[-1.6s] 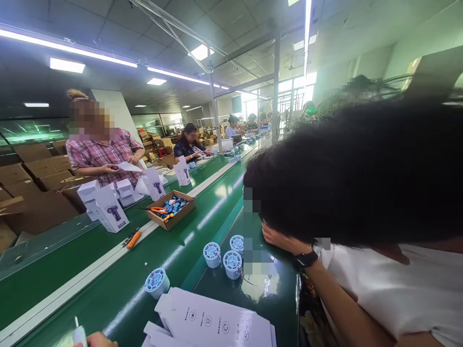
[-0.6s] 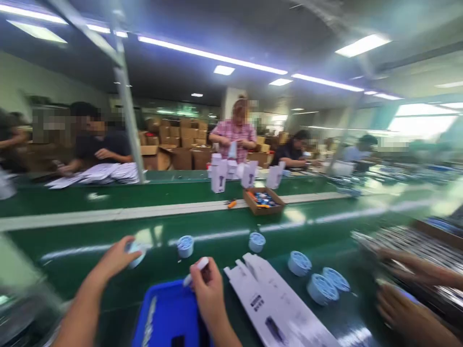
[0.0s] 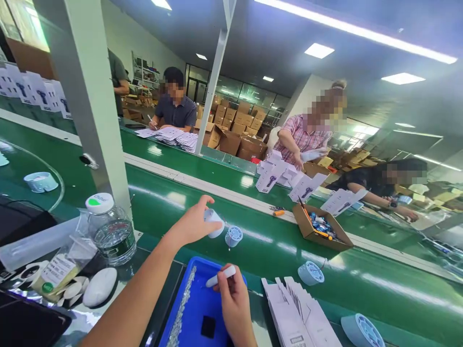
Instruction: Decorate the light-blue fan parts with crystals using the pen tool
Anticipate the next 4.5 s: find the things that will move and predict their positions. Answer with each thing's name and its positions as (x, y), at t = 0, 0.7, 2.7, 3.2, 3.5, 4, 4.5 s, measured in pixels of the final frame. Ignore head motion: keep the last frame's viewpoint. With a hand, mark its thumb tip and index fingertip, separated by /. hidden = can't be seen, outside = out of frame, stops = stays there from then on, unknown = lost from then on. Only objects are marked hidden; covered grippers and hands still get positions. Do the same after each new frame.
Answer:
white pen tool: (221, 277) (250, 297) hidden hidden hidden (225, 273) (217, 272)
light-blue round fan part: (213, 223) (220, 228) (245, 233) (232, 271) (245, 258) (208, 234) hidden
left hand: (221, 224)/(213, 206) (226, 229)/(222, 209) (247, 222)/(246, 223) (224, 232)/(211, 267) (248, 258)/(238, 242) (216, 244)/(219, 229) (175, 227)/(179, 219)
right hand: (221, 272)/(218, 274) (248, 287)/(245, 291) unknown

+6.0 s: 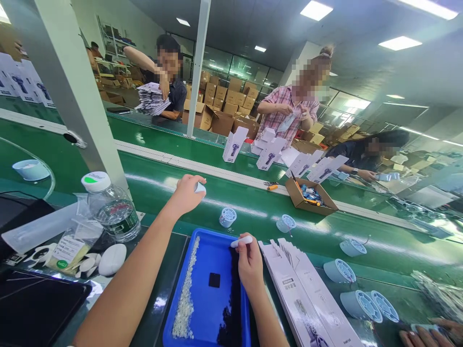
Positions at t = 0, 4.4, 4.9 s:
light-blue round fan part: (199, 188) (300, 238) (277, 226)
left hand: (202, 193)/(206, 184) (275, 220)/(268, 216) unknown

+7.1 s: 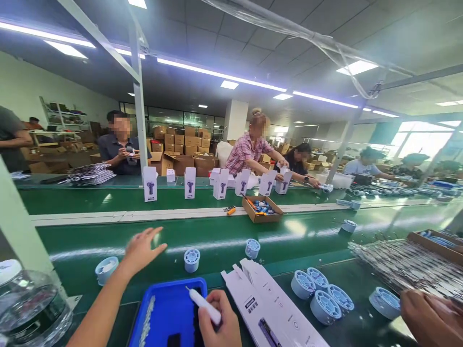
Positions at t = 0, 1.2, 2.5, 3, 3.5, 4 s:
white pen tool: hidden (170, 294) (183, 310) (200, 308) (205, 339) (196, 344)
light-blue round fan part: (192, 259) (132, 251) (147, 246) (157, 252) (171, 257) (171, 235)
left hand: (165, 249)/(162, 234) (134, 253)/(135, 235) (150, 248)/(151, 234) (162, 252)/(162, 240) (167, 265)/(170, 234) (162, 227)/(162, 228)

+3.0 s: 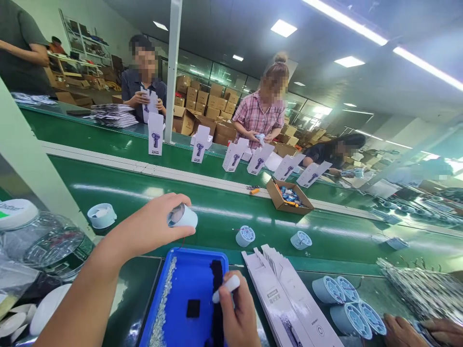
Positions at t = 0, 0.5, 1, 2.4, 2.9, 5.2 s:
white pen tool: (226, 288) (228, 318) (220, 322) (258, 280) (255, 279) (323, 312)
light-blue round fan part: (183, 218) (201, 231) (201, 204) (225, 227) (225, 228) (226, 220)
left hand: (195, 225)/(191, 207) (209, 251)/(208, 208) (199, 196)/(195, 195) (233, 221)/(229, 223) (236, 227)/(227, 225) (233, 228)/(230, 217)
right hand: (222, 287)/(217, 288) (228, 317)/(224, 312) (219, 320)/(215, 317) (257, 281)/(260, 276) (253, 279)/(256, 276) outside

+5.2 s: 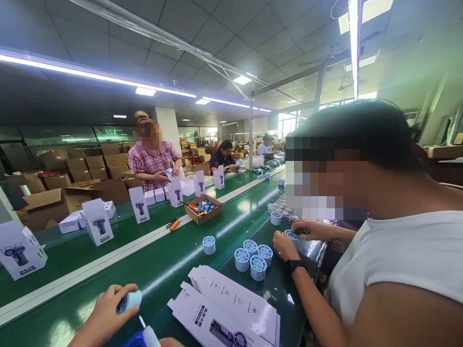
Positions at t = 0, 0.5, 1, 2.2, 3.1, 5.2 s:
white pen tool: (150, 335) outside outside outside outside (155, 327)
light-blue round fan part: (130, 303) outside outside (55, 337) (44, 339) (114, 310)
left hand: (137, 306)/(137, 293) outside/(84, 344) outside (59, 339)/(71, 308) (52, 336)/(62, 319) (114, 298)/(117, 304)
right hand: (275, 231)/(262, 235) outside/(114, 346) outside outside outside (156, 329)/(158, 324)

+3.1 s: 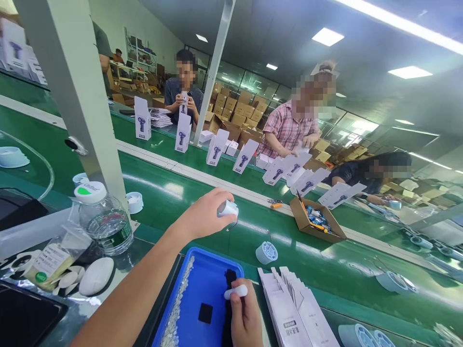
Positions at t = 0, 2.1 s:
white pen tool: (236, 292) (285, 287)
light-blue round fan part: (228, 210) (262, 236)
left hand: (235, 215)/(235, 206) (270, 230)/(259, 231)
right hand: (238, 291)/(231, 287) (288, 292)/(286, 286)

